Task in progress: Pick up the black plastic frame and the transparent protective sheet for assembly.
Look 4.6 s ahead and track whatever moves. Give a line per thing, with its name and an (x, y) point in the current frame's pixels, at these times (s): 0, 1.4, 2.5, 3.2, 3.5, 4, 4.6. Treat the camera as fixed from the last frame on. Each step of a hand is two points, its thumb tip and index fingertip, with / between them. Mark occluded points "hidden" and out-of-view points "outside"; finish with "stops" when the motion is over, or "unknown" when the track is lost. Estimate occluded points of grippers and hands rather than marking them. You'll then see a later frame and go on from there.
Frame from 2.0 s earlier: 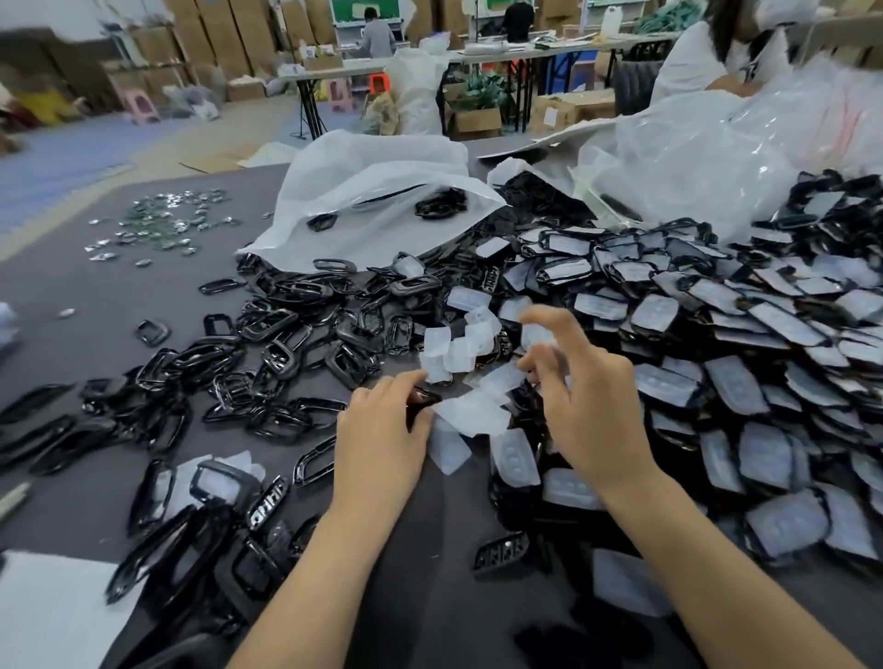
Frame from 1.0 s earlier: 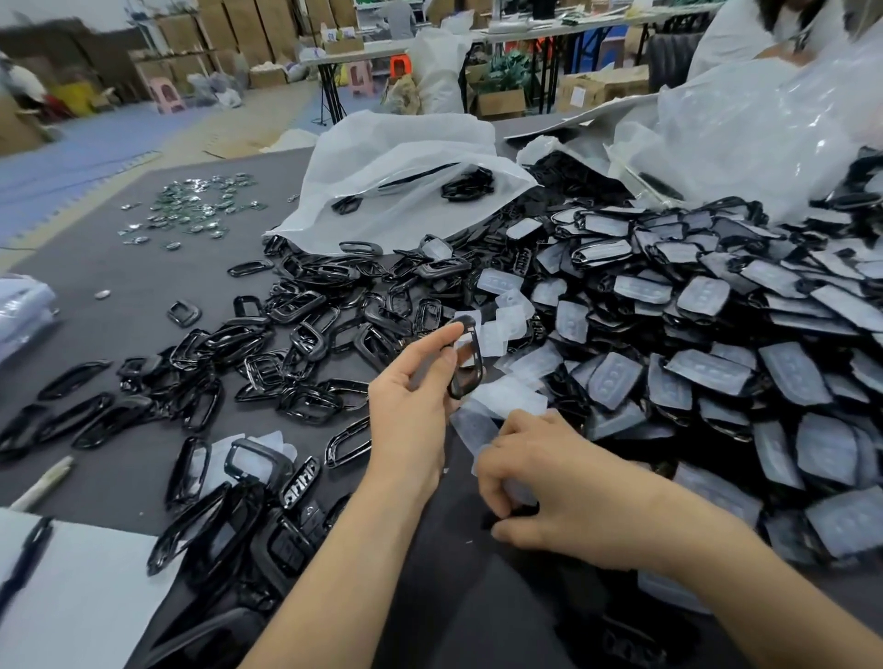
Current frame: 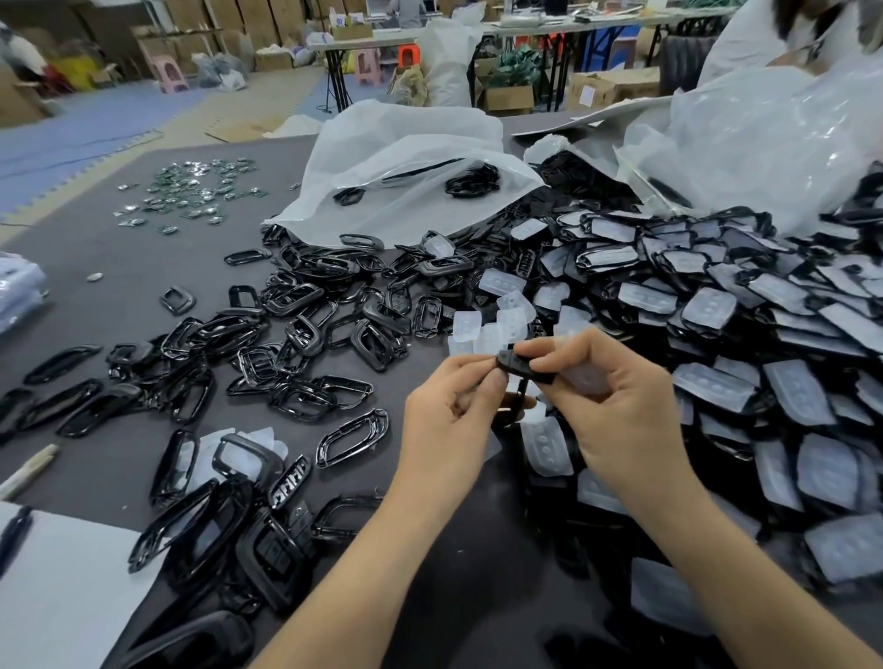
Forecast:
black plastic key-fob frame: (508, 392) (496, 402) (527, 361) (536, 371) (536, 368) (524, 381) (517, 386)
black button insert: (523, 366) (511, 376) (538, 360) (538, 369) (538, 367) (525, 380) (520, 385)
left hand: (494, 372)/(515, 365) (500, 359)/(524, 381) (522, 387)/(532, 325) (535, 408)/(537, 332) (530, 395)/(543, 338) (511, 374)/(525, 358) (509, 377)/(512, 372)
right hand: (529, 381)/(534, 375) (532, 387)/(531, 380) (546, 364)/(541, 358) (527, 382)/(537, 396) (536, 380)/(547, 392) (519, 393)/(537, 400) (515, 399)/(521, 404)

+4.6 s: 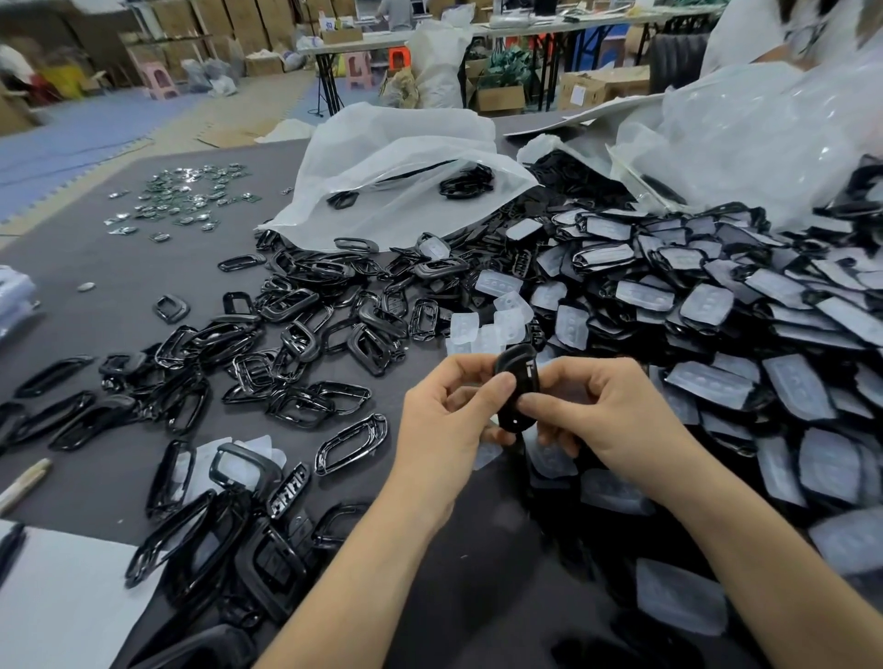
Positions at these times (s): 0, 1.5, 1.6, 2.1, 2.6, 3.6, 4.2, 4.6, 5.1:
black plastic key-fob frame: (516, 388) (534, 369) (518, 365) (479, 380) (483, 388) (497, 397) (492, 387) (506, 388) (512, 389)
black button insert: (519, 386) (534, 369) (521, 363) (480, 377) (484, 385) (499, 394) (495, 385) hidden hidden
translucent protective sheet: hidden (575, 394) (572, 393) (563, 358) (554, 360) (552, 368) (518, 400) (520, 396) (529, 395)
left hand: (508, 379)/(510, 374) (517, 386)/(532, 356) (515, 379)/(531, 365) (470, 382)/(487, 363) (471, 385)/(503, 372) (500, 391)/(519, 372) (504, 383)/(509, 353) (514, 386)/(520, 353) (518, 395)/(526, 354)
right hand: (514, 401)/(521, 406) (548, 350)/(531, 384) (549, 370)/(525, 389) (548, 363)/(552, 358) (552, 365)/(545, 343) (571, 349)/(560, 342) (524, 379)/(528, 376) (524, 376)/(529, 375) (525, 372)/(546, 376)

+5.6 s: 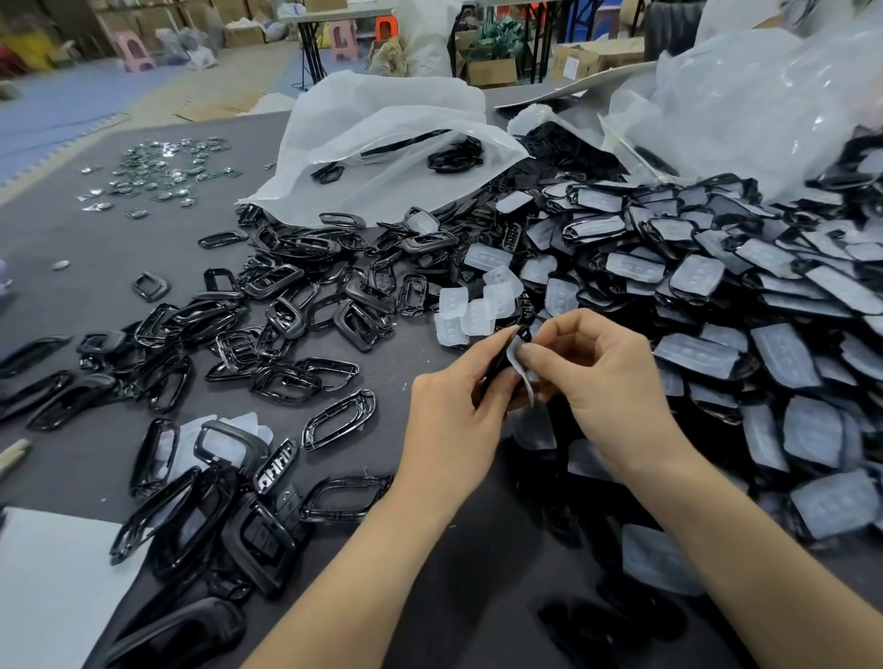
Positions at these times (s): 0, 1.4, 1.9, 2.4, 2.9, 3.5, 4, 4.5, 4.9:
black plastic key-fob frame: (505, 361) (532, 372) (533, 364) (533, 344) (517, 348) (522, 338) (527, 339) (555, 356) (547, 352)
translucent protective sheet: (519, 367) (532, 372) (531, 365) hidden hidden hidden hidden (559, 352) (546, 353)
left hand: (509, 368)/(517, 324) (512, 365)/(542, 337) (513, 347)/(541, 337) (511, 357)/(532, 321) (496, 347)/(522, 333) (503, 354)/(529, 321) (502, 348)/(517, 341) (531, 376)/(547, 354) (511, 361)/(533, 318)
right hand: (513, 347)/(532, 349) (531, 334)/(524, 336) (534, 327)/(528, 332) (544, 317)/(534, 331) (533, 334)/(525, 329) (558, 324)/(557, 331) (560, 320)/(582, 339) (555, 328)/(565, 329) (556, 322)/(552, 303)

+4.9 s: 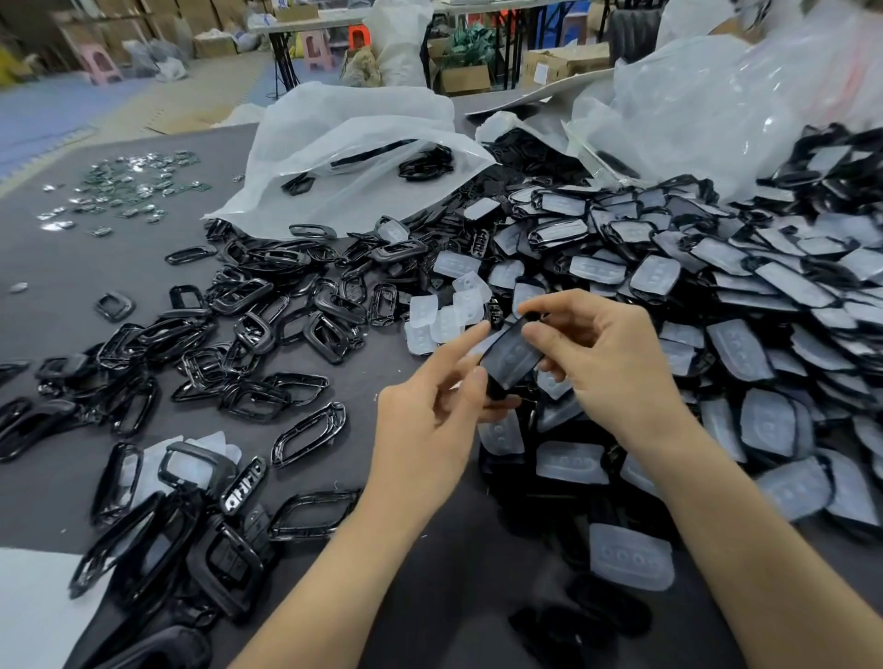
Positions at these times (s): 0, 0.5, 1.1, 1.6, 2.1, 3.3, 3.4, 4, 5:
black plastic key-fob frame: (512, 356) (493, 365) (491, 362) (492, 368) (490, 380) (670, 338) stops
translucent protective sheet: (510, 357) (493, 365) (491, 362) (492, 368) (490, 380) (670, 335) stops
left hand: (477, 367)/(495, 324) (468, 367)/(494, 374) (482, 363)/(499, 368) (472, 364)/(496, 383) (460, 350)/(486, 387) (450, 380)/(476, 369) (450, 377)/(467, 369) (434, 350)/(441, 344) (337, 351)/(326, 332)
right hand: (520, 326)/(515, 308) (502, 335)/(500, 328) (505, 335)/(500, 341) (501, 338)/(502, 347) (506, 342)/(505, 348) (685, 310)/(712, 314) (695, 291)/(725, 304) (479, 359)/(475, 337) (372, 493)/(385, 464)

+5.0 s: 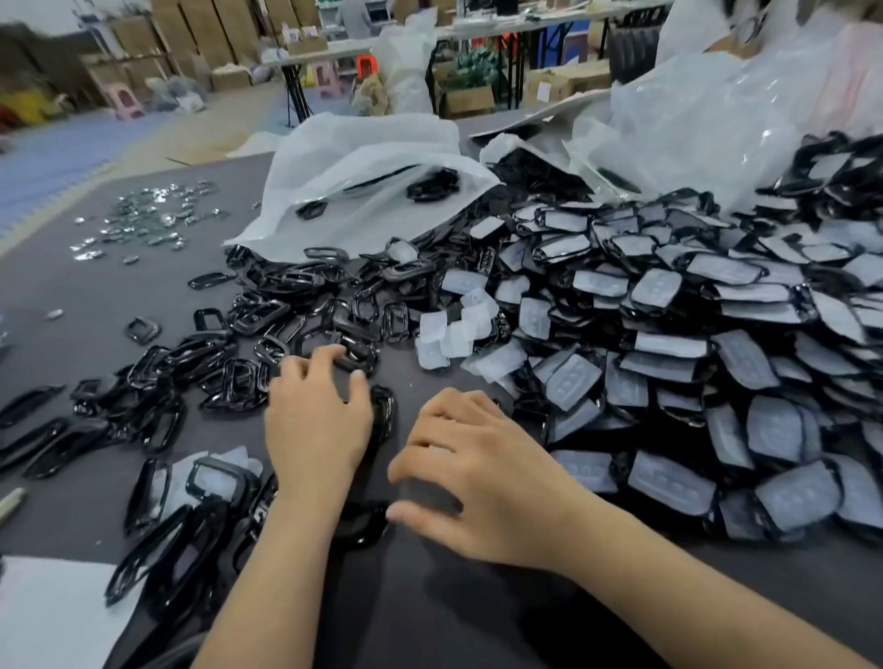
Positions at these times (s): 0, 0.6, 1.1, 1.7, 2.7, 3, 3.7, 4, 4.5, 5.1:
black plastic key-fob frame: hidden (410, 395) (471, 382) (460, 359) (451, 332) (433, 332) (426, 369) (418, 377) (430, 357) (472, 368)
black button insert: hidden (575, 603) (523, 379) (506, 338) (498, 339) (518, 327) (514, 341) (504, 342) (499, 342) (483, 368)
left hand: (352, 368)/(342, 350) (437, 387)/(401, 409) (435, 354)/(469, 351) (451, 374)/(457, 359) (434, 356)/(456, 350) (425, 356)/(444, 348) (449, 377)/(437, 364) (448, 377)/(436, 363) (452, 381)/(449, 370) (481, 394)/(499, 375)
right hand: (388, 502)/(399, 475) (530, 649)/(571, 573) (517, 350)/(514, 345) (520, 348)/(522, 337) (500, 346)/(506, 339) (520, 331)/(516, 286) (515, 350)/(520, 339) (502, 353)/(512, 350) (487, 357)/(495, 347) (485, 370)/(497, 383)

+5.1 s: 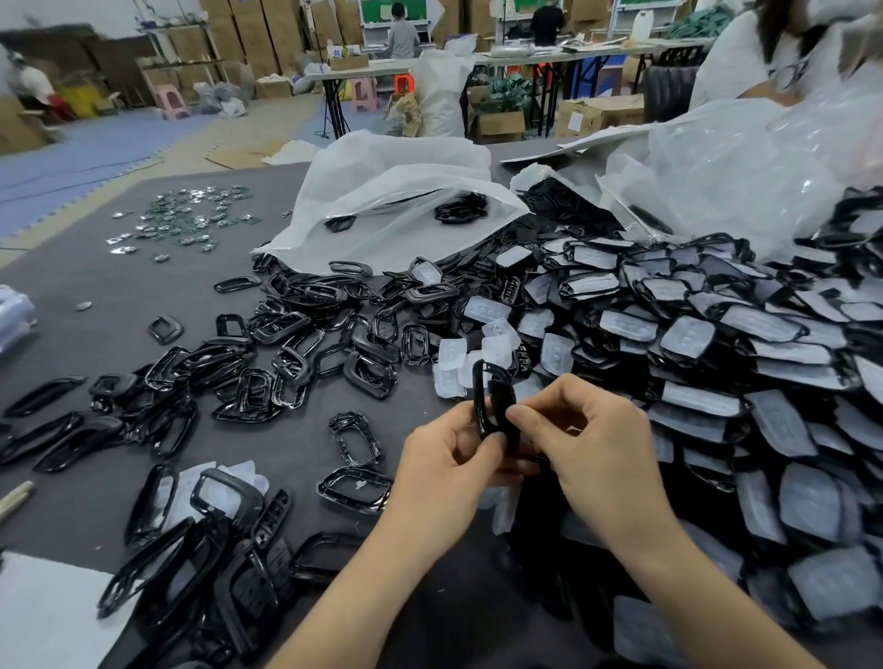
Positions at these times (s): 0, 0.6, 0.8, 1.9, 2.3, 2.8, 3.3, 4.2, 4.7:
black plastic key-fob frame: (493, 406) (508, 413) (508, 413) (405, 390) (426, 395) (463, 408) (477, 416) (488, 420) (494, 418)
black button insert: (504, 406) (510, 407) (511, 407) (407, 389) (427, 392) (464, 405) (480, 413) (491, 418) (494, 416)
translucent protective sheet: (505, 509) (505, 509) (505, 509) (505, 509) (505, 498) (523, 395) (526, 393) (559, 429) (507, 407)
left hand: (498, 431)/(519, 414) (510, 443)/(531, 427) (512, 430)/(532, 429) (401, 385)/(409, 367) (421, 388)/(429, 373) (459, 400)/(471, 385) (475, 409)/(490, 394) (484, 414)/(502, 402) (488, 412)/(506, 396)
right hand: (505, 408)/(517, 424) (506, 408)/(521, 403) (508, 408)/(515, 401) (504, 430)/(495, 423) (504, 492)/(481, 473) (531, 395)/(530, 401) (533, 391)/(523, 374) (544, 397)/(549, 419) (515, 407)/(521, 391)

